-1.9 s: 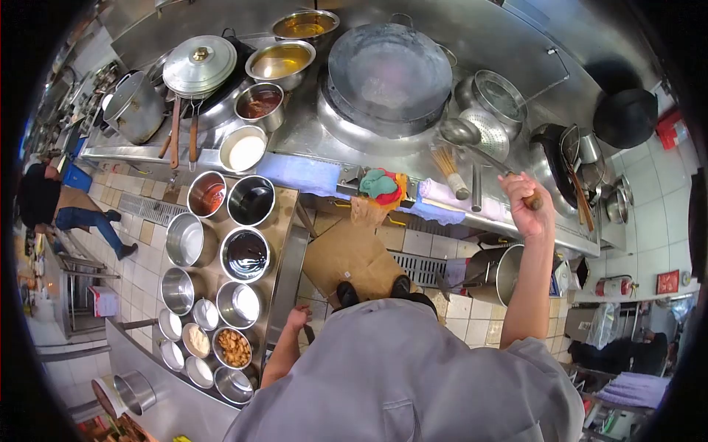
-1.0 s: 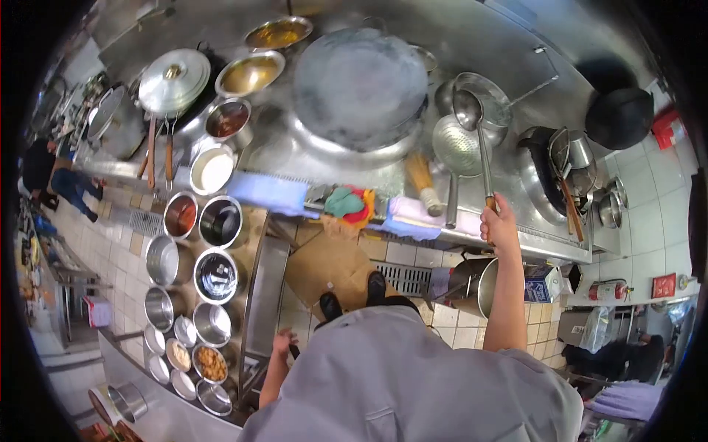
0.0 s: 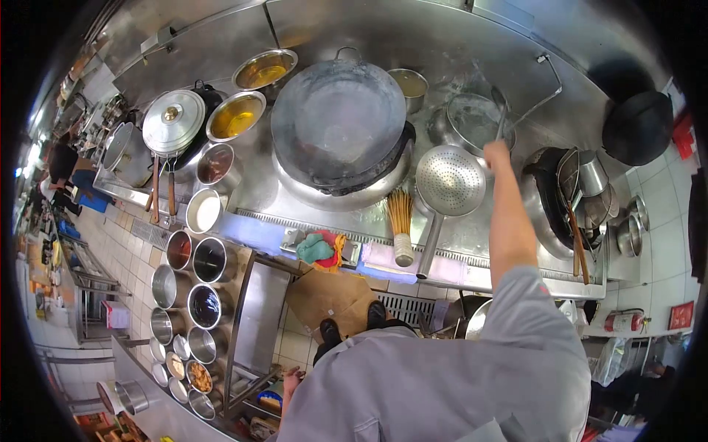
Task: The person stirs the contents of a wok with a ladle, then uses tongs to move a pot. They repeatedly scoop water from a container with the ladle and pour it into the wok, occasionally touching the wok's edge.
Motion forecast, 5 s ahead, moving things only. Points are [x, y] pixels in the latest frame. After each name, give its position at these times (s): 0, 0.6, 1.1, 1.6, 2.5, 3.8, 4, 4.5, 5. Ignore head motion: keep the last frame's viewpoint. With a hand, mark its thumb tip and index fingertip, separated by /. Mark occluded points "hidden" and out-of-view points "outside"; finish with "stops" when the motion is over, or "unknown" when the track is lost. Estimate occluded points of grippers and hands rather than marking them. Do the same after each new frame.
steel ladle with wooden handle: [501, 124] [503, 114] [484, 102] [478, 87] [453, 196] [321, 249] [381, 205] [482, 148] [483, 152]
left hand: [298, 369]/[300, 363] [304, 368]/[304, 362] [302, 359]/[301, 353] [311, 370]/[310, 364] [287, 339]/[291, 334] [274, 343]/[278, 337] [277, 343]/[280, 334] [280, 361]/[281, 353] [277, 346]/[280, 338]
right hand: [488, 138]/[490, 138] [495, 133]/[496, 137] [481, 82]/[485, 82] [478, 116]/[480, 114] [493, 215]/[475, 203] [350, 302]/[351, 294] [393, 281]/[411, 257] [484, 145]/[488, 145] [520, 168]/[496, 156]

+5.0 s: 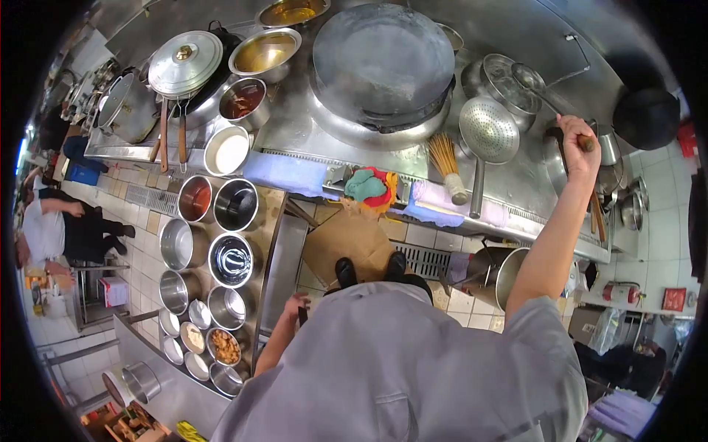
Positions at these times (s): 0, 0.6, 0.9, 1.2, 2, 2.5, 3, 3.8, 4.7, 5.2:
steel ladle with wooden handle: [550, 104] [470, 172] [443, 170] [438, 174] [539, 93] [536, 106] [532, 141] [452, 174] [513, 110] [527, 100]
left hand: [307, 301]/[309, 291] [302, 291]/[305, 287] [302, 288]/[304, 280] [301, 290]/[303, 282] [316, 288]/[318, 281] [316, 306]/[314, 297] [309, 276]/[310, 269] [305, 288]/[311, 283] [313, 283]/[316, 278] [319, 301]/[319, 292]
right hand: [582, 122]/[558, 110] [524, 211]/[494, 200] [497, 216]/[467, 206] [479, 216]/[458, 207] [533, 123]/[537, 122] [551, 104]/[549, 103] [567, 153]/[542, 144] [494, 211]/[471, 206] [516, 179]/[521, 165] [530, 95]/[533, 97]

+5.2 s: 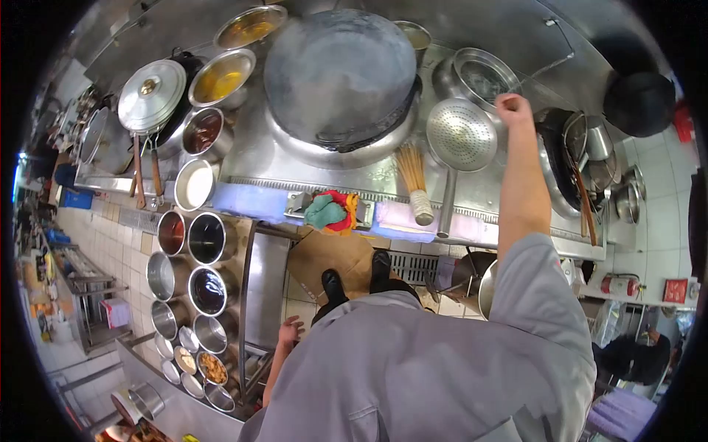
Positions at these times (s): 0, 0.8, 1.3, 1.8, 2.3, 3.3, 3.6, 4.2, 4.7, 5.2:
steel ladle with wooden handle: [501, 98] [500, 170] [396, 211] [425, 204] [476, 136] [519, 112] [514, 148] [406, 199] [471, 133] [494, 103]
left hand: [297, 322]/[297, 313] [296, 299]/[297, 292] [292, 296]/[294, 288] [296, 305]/[299, 301] [293, 300]/[294, 293] [284, 294]/[285, 303] [273, 230]/[272, 230] [335, 150]/[331, 134] [282, 281]/[280, 281] [289, 335]/[292, 336]
right hand: [505, 92]/[508, 94] [544, 189]/[517, 179] [461, 257]/[427, 248] [471, 258]/[449, 248] [480, 224]/[484, 198] [553, 118]/[540, 108] [561, 164]/[530, 152] [480, 256]/[444, 246] [476, 202]/[485, 184] [497, 95]/[501, 96]

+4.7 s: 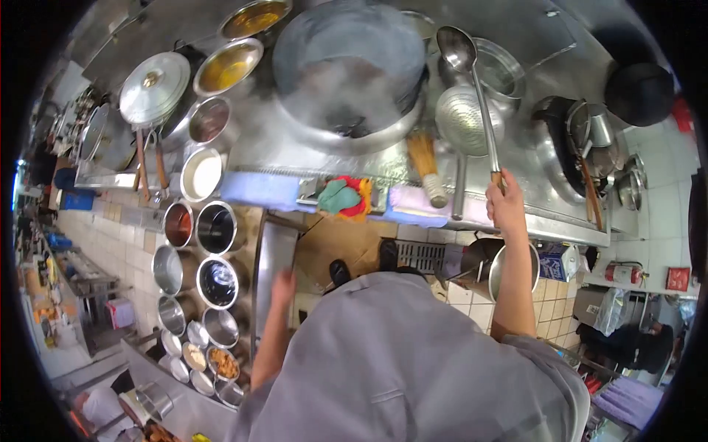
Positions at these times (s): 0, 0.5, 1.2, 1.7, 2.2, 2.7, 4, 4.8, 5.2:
steel ladle with wooden handle: [485, 116] [502, 89] [518, 126] [449, 159] [505, 123] [506, 91] [446, 175] [505, 118] [502, 93]
left hand: [295, 270]/[292, 269] [301, 325]/[304, 327] [292, 214]/[288, 206] [355, 136]/[350, 116] [288, 230]/[284, 226] [306, 336]/[305, 337] [355, 143]/[348, 120] [306, 318]/[302, 318] [296, 340]/[295, 340]
right hand: [491, 182]/[498, 166] [504, 82]/[508, 84] [561, 138]/[534, 130] [516, 212]/[485, 205] [506, 191]/[515, 174] [511, 96]/[512, 97] [517, 218]/[482, 214] [502, 172]/[511, 160] [502, 95]/[503, 95]

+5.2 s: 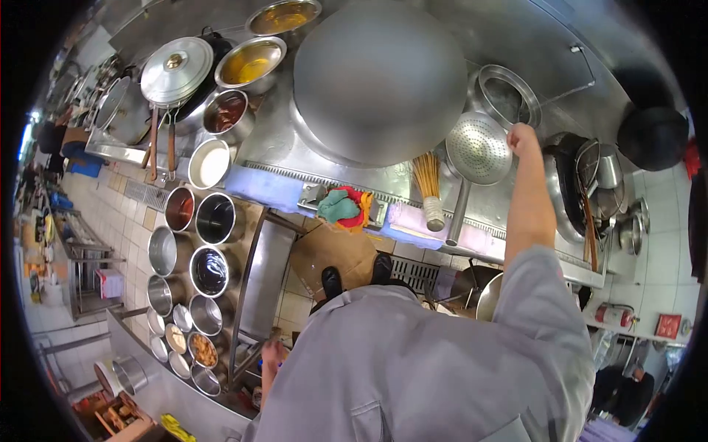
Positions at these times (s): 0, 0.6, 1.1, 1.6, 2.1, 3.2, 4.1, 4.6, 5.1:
steel ladle with wooden handle: [514, 124] [541, 140] [471, 193] [426, 193] [527, 138] [527, 149] [431, 194] [502, 172] [514, 119]
left hand: [278, 339]/[277, 339] [316, 204]/[311, 195] [361, 159]/[351, 132] [344, 153]/[340, 129] [288, 326]/[284, 326] [361, 162]/[355, 135] [348, 153]/[340, 133] [288, 325]/[285, 322] [264, 291]/[264, 291]
right hand: [514, 126]/[515, 127] [575, 152]/[558, 141] [529, 242]/[496, 230] [452, 267]/[449, 242] [519, 190]/[527, 181] [573, 171]/[549, 157] [461, 268]/[454, 245] [489, 234]/[495, 225] [516, 116]/[517, 118]

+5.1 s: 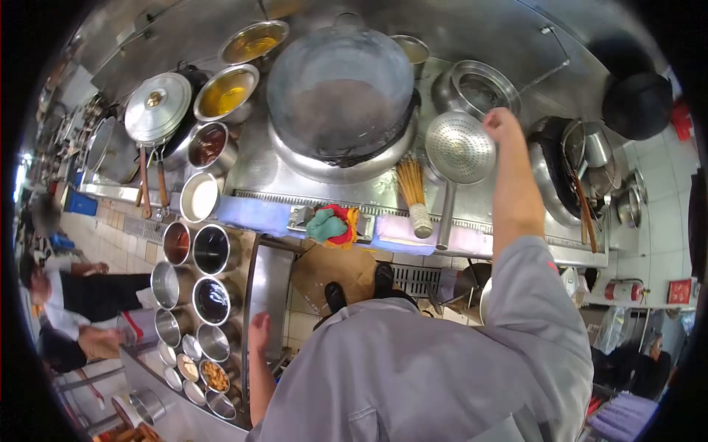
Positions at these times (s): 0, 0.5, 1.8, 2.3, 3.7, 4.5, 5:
steel ladle with wooden handle: [491, 113] [517, 115] [422, 188] [471, 193] [458, 220] stops
large gray wok: [341, 91] [341, 91] [341, 91] [341, 91] [340, 88] [338, 97] [334, 105]
left hand: [266, 315]/[266, 314] [310, 212]/[308, 192] [313, 197]/[306, 190] [283, 345]/[281, 343] [329, 155]/[329, 151] [331, 159]/[328, 154] [317, 167]/[317, 157]
right hand: [492, 110]/[493, 111] [554, 124]/[550, 123] [434, 285]/[446, 251] [461, 261]/[471, 245] [458, 318]/[457, 317] [457, 316]/[455, 315] [446, 310]/[445, 309]

